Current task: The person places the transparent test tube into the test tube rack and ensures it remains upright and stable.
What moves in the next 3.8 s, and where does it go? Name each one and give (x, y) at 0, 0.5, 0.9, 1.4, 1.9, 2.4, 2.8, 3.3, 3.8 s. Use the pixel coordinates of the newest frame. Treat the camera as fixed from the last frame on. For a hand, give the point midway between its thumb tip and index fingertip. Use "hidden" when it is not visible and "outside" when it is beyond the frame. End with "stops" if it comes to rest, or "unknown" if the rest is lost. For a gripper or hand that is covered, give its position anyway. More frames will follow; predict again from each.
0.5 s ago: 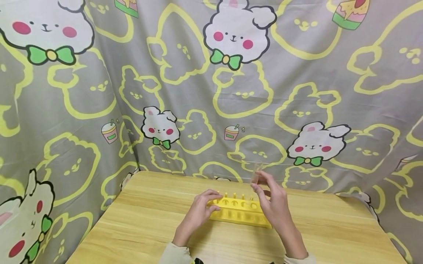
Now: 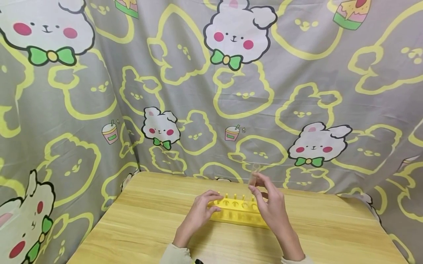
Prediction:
transparent test tube: (252, 180) (252, 180) (252, 181) (251, 182) (250, 187) (248, 193) (247, 196) stops
right hand: (252, 183) (251, 183) (251, 184) (250, 184) (249, 185) (247, 189) (246, 191) stops

